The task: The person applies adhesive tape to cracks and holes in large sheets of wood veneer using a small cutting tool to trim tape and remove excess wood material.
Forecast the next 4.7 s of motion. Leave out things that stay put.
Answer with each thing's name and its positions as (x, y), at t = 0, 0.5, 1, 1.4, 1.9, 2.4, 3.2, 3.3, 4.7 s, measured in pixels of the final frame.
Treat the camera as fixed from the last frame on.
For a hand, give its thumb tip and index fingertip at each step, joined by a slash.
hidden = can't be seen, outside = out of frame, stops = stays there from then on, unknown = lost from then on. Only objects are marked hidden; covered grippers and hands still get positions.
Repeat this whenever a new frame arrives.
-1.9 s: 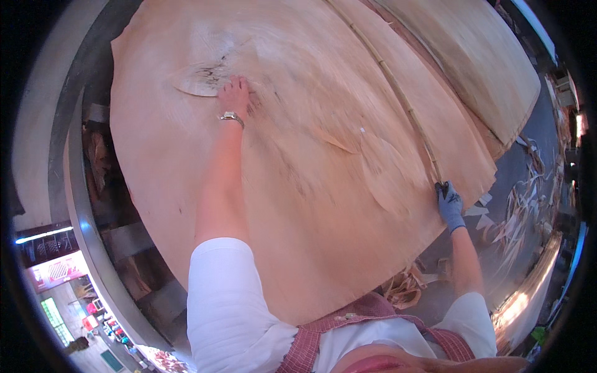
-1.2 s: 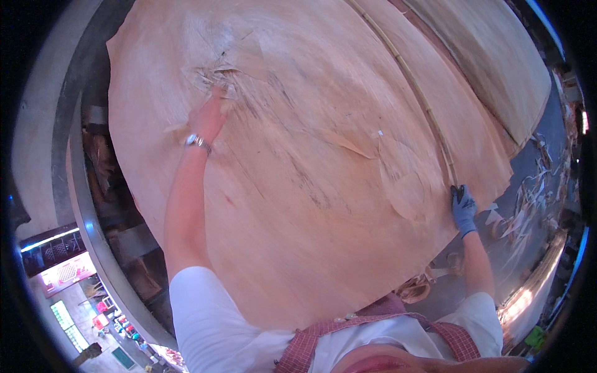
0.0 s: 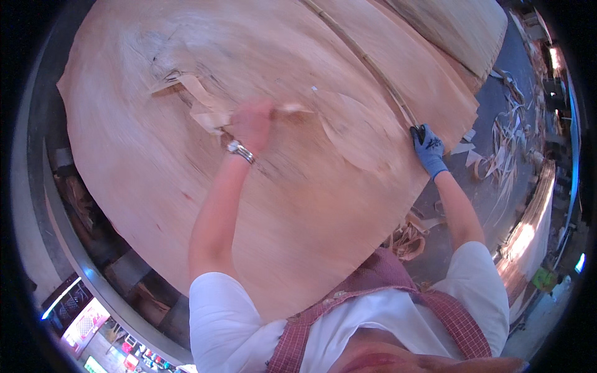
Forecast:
long bamboo stick: (364, 56) (357, 48) (400, 117) stops
small cutting knife: (416, 133) (415, 127) (358, 106) (375, 107) (411, 146) (431, 186) (411, 219) (411, 220) (365, 122)
bunch of torn veneer scraps: (213, 110) (213, 299) (310, 308) hidden hidden hidden hidden hidden hidden
thin curled veneer sliver: hidden hidden (342, 125) (364, 105) (403, 122) (424, 177) hidden hidden hidden
left hand: (265, 113)/(269, 105) (222, 303)/(209, 294) (313, 326)/(310, 319) (343, 245)/(338, 227) (380, 153)/(373, 140) (374, 146)/(367, 145) (389, 159)/(393, 140) (390, 163)/(395, 144) (397, 208)/(394, 182)
right hand: (413, 129)/(421, 132) (414, 125)/(420, 122) (353, 113)/(366, 96) (368, 104)/(369, 106) (408, 124)/(403, 130) (433, 187)/(427, 181) (405, 219)/(405, 216) (405, 220)/(404, 217) (360, 128)/(355, 127)

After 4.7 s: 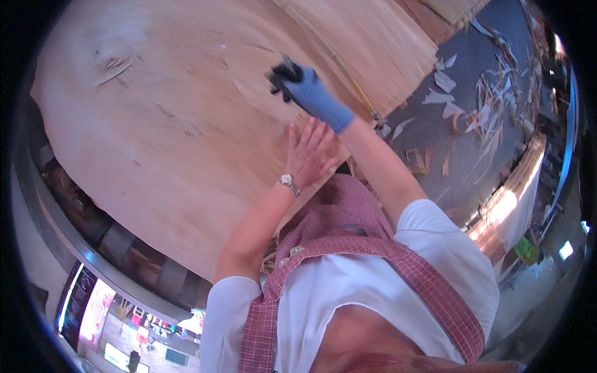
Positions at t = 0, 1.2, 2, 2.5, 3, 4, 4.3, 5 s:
long bamboo stick: (334, 56) outside (61, 140) (91, 217) (104, 264) (161, 322) (154, 320) hidden
small cutting knife: (283, 70) (354, 76) (131, 139) (143, 220) (161, 263) (168, 317) (166, 320) (156, 327)
large veneer sheet with a hole: hidden hidden hidden (131, 329) (131, 329) (131, 329) (150, 306) (140, 306)
left hand: (334, 161)/(329, 132) (124, 70)/(124, 58) (264, 275)/(260, 272) (251, 296)/(251, 293) (258, 309)/(260, 306) (182, 329)/(183, 328) (177, 328)/(179, 329) (175, 326)/(174, 323)
right hand: (274, 78)/(273, 77) (356, 80)/(363, 70) (126, 146)/(139, 132) (119, 226)/(130, 219) (141, 266)/(141, 258) (170, 318)/(164, 315) (166, 321)/(162, 318) (158, 328)/(154, 325)

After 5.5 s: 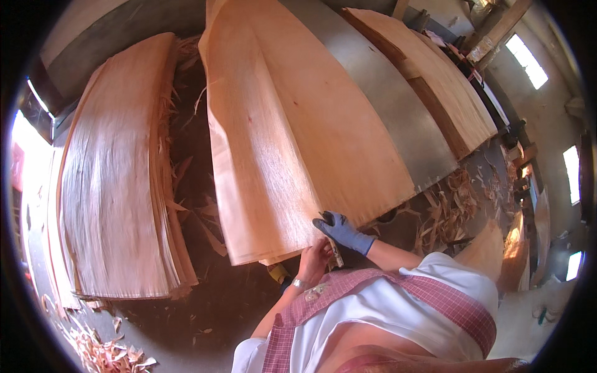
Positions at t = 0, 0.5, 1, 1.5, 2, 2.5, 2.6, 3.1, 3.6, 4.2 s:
long bamboo stick: hidden hidden hidden hidden hidden (446, 168) (444, 170) (432, 175) (435, 110) (450, 86)
small cutting knife: (328, 233) (409, 171) (428, 160) (438, 154) (442, 168) (453, 181) (452, 184) (457, 176) (462, 169) (461, 120)
large veneer sheet with a hole: (275, 145) (309, 144) (372, 147) (363, 102) (410, 105) (411, 110) (413, 109) (432, 107) (255, 106) (255, 106)
narrow veneer offcut sheet: hidden hidden (408, 145) (398, 109) (411, 107) (419, 116) (420, 117) (430, 142) hidden hidden
left hand: (320, 238)/(327, 238) (297, 278)/(317, 257) (328, 286)/(328, 272) (331, 190)/(331, 187) (370, 191)/(371, 194) (375, 190)/(378, 194) (372, 191)/(376, 195) (390, 180)/(385, 181) (425, 155)/(418, 154) (412, 103)/(406, 100)
right hand: (316, 222)/(324, 221) (400, 179)/(395, 182) (443, 192)/(441, 193) (433, 144)/(430, 142) (442, 166)/(443, 166) (451, 179)/(452, 180) (450, 182)/(451, 184) (449, 200)/(448, 200) (461, 167)/(462, 169) (458, 120)/(458, 120)

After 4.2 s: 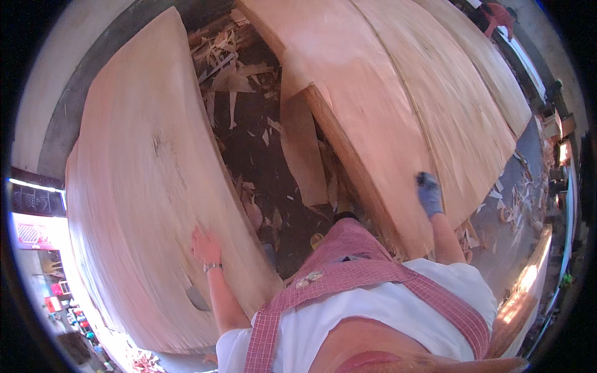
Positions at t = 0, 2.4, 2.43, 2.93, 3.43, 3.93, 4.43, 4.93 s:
small cutting knife: (422, 179) outside outside (117, 80) (135, 100) (158, 119) (151, 136) (156, 171)
long ragged veneer strip: hidden (138, 57) (131, 67) (106, 197) (150, 187) (187, 186) (193, 192) (194, 197)
left hand: (210, 234)/(200, 229) (119, 107)/(122, 105) (110, 115)/(114, 113) (83, 268)/(83, 270) (179, 288)/(168, 301) (161, 190)/(167, 194) (181, 207)/(193, 212) (170, 188)/(163, 202)
right hand: (413, 180)/(414, 178) outside outside (106, 85)/(107, 89) (126, 100)/(131, 108) (158, 118)/(157, 131) (158, 133)/(145, 143) (159, 162)/(158, 167)

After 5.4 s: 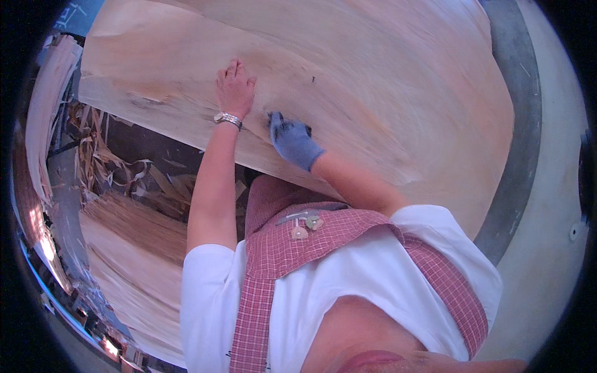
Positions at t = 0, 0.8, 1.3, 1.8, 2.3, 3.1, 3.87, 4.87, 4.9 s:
small cutting knife: (271, 119) (344, 154) (294, 76) (346, 115) (387, 156) (561, 103) (492, 30) (222, 12) (218, 13)
long ragged veneer strip: (257, 93) (257, 93) (257, 93) (257, 93) (257, 93) (232, 64) (218, 57) outside outside
left hand: (246, 79)/(240, 62) (299, 105)/(291, 83) (301, 106)/(290, 85) (302, 108)/(293, 86) (296, 103)/(290, 82) (299, 94)/(296, 87) (112, 80)/(110, 81) unknown
right hand: (279, 134)/(277, 115) (351, 159)/(351, 155) (301, 83)/(300, 75) (354, 124)/(356, 117) (388, 159)/(393, 156) (540, 93)/(532, 65) (501, 30)/(499, 38) (231, 14)/(229, 1) (230, 13)/outside

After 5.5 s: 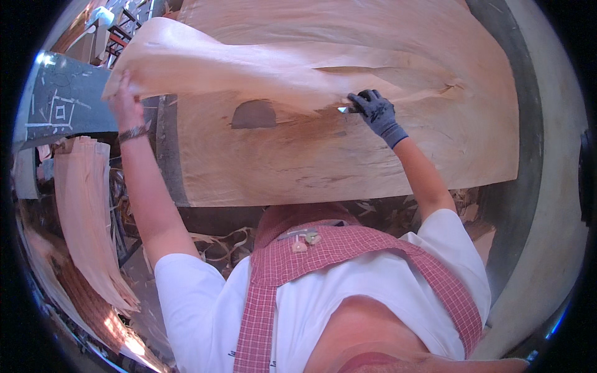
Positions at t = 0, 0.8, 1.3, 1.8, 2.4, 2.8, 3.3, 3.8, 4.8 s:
small cutting knife: (348, 109) (306, 121) (242, 111) (245, 139) (312, 113) (229, 99) (280, 80) (356, 129) (267, 106)
long ragged veneer strip: (275, 73) (272, 105) (257, 103) stops
left hand: (130, 70)/(126, 69) (130, 147)/(120, 160) (216, 130)/(194, 119) (202, 134)/(192, 120) (239, 123)/(224, 110) (241, 123)/(229, 108) (243, 125)/(236, 107) (236, 125)/(232, 108) (223, 104)/(207, 70)
right hand: (360, 108)/(351, 97) (307, 125)/(307, 101) (255, 120)/(253, 111) (265, 146)/(255, 132) (327, 109)/(322, 107) (240, 94)/(238, 91) (287, 83)/(287, 75) (354, 131)/(356, 121) (266, 113)/(275, 112)

